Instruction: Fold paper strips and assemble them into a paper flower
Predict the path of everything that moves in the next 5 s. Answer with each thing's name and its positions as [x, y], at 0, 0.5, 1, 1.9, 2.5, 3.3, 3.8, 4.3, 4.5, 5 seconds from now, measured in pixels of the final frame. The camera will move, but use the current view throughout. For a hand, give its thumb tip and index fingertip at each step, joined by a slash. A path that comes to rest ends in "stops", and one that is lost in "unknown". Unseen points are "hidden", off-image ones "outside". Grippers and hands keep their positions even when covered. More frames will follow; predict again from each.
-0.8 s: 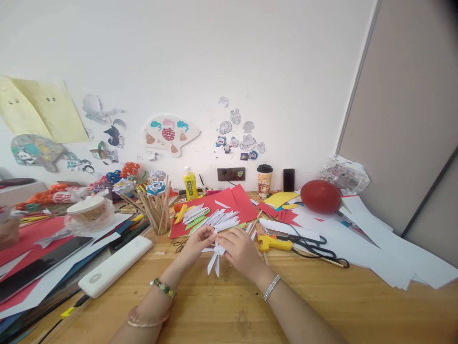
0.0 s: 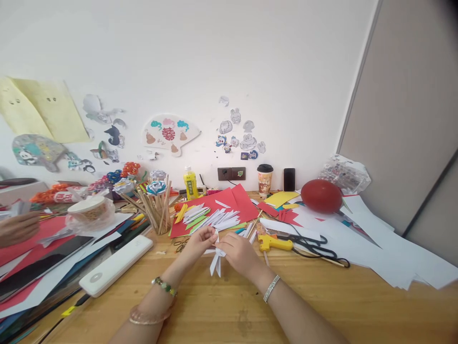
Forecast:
white folded paper flower: [218, 253] [218, 253] [215, 248] [221, 243] [230, 248] [224, 246] [223, 239] stops
left hand: [220, 235]/[215, 237] [220, 236]/[215, 238] [215, 230]/[211, 233] [220, 233]/[215, 232] [224, 245]/[221, 244] [223, 239]/[224, 233] [218, 236]/[220, 231] [218, 237]/[220, 233] [219, 239]/[221, 236] [217, 239]/[220, 241]
right hand: [219, 247]/[214, 249] [218, 247]/[215, 249] [223, 245]/[212, 244] [226, 234]/[226, 234] [229, 241]/[225, 237] [225, 238]/[221, 235] [224, 240]/[218, 230] [226, 237]/[220, 233] [226, 236]/[221, 236] [225, 238]/[220, 239]

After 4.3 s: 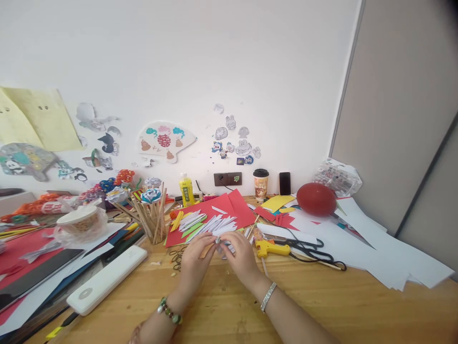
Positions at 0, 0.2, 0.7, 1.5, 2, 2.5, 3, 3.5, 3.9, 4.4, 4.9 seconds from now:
white folded paper flower: [220, 248] [220, 248] [220, 247] [223, 261] [222, 264] [221, 268] [223, 267] [222, 270] [222, 272] [220, 267] [223, 271]
left hand: [215, 245]/[217, 240] [216, 246]/[218, 243] [213, 247]/[217, 248] [224, 252]/[219, 252] [224, 254]/[221, 253] [225, 255]/[221, 256] [225, 257]/[222, 255] [223, 258]/[219, 260] [225, 262]/[219, 262] [220, 258]/[218, 255] [222, 263]/[222, 269]
right hand: [223, 244]/[217, 241] [223, 243]/[218, 243] [222, 246]/[216, 246] [224, 250]/[227, 249] [221, 255]/[227, 250] [222, 256]/[226, 253] [224, 253]/[225, 252] [222, 259]/[227, 253] [225, 263]/[224, 257] [224, 257]/[221, 257] [225, 261]/[222, 258]

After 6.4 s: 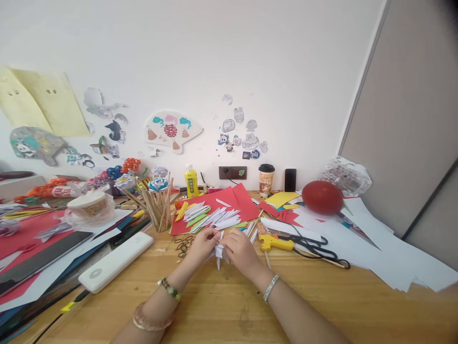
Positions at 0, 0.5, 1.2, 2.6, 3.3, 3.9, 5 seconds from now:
right hand: [223, 242]/[218, 245] [222, 241]/[214, 240] [224, 241]/[217, 242] [219, 247]/[216, 246] [220, 239]/[219, 241] [218, 241]/[220, 247] [222, 243]/[216, 233]

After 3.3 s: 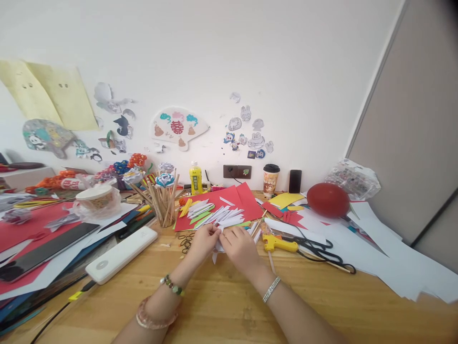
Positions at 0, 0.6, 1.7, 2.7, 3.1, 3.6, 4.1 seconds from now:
white folded paper flower: [218, 244] [219, 244] [220, 240] [221, 241] [221, 242] [219, 239] [227, 237]
right hand: [223, 237]/[223, 239] [222, 239]/[223, 244] [226, 241]/[220, 231] [227, 241]/[221, 238] [227, 241]/[221, 237] [222, 247]/[219, 234] [235, 228]/[235, 218]

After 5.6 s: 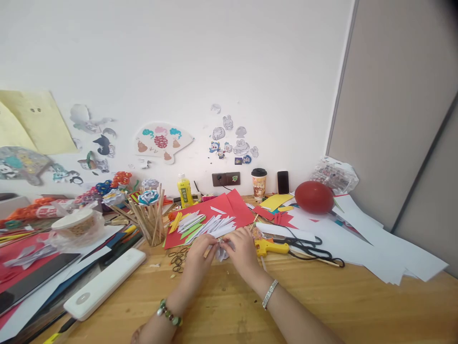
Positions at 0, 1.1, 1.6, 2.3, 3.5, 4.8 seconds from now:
white folded paper flower: [222, 250] [221, 264] [222, 263] [220, 264] [214, 257] [211, 261]
left hand: [218, 245]/[220, 246] [223, 254]/[216, 255] [225, 255]/[218, 256] [217, 257]/[217, 260] [217, 241]/[212, 246] [216, 241]/[209, 249]
right hand: [221, 244]/[221, 243] [221, 255]/[225, 252] [223, 255]/[224, 252] [224, 254]/[219, 253] [218, 254]/[213, 254] [212, 257]/[209, 260]

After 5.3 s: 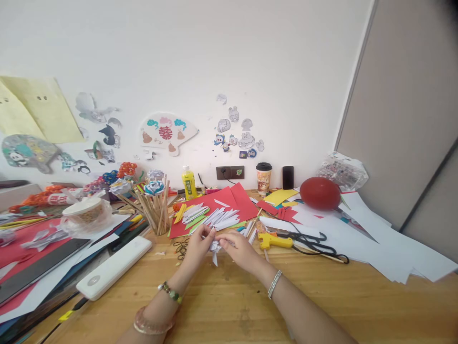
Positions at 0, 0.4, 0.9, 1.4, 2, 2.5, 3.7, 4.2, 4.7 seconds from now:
white folded paper flower: [215, 247] [217, 250] [218, 253] [214, 247] [221, 238] [227, 242] [227, 240] [226, 258] [225, 259]
left hand: [218, 229]/[211, 237] [219, 231]/[213, 238] [222, 233]/[216, 240] [216, 227]/[213, 236] [217, 228]/[213, 231] [225, 236]/[226, 232] [221, 235]/[220, 235] [229, 249]/[224, 246] [228, 250]/[222, 246]
right hand: [220, 240]/[213, 239] [221, 239]/[215, 242] [219, 242]/[216, 253] [217, 248]/[212, 235] [227, 231]/[227, 220] [226, 237]/[223, 232] [228, 236]/[226, 235] [227, 248]/[227, 241] [225, 248]/[229, 241]

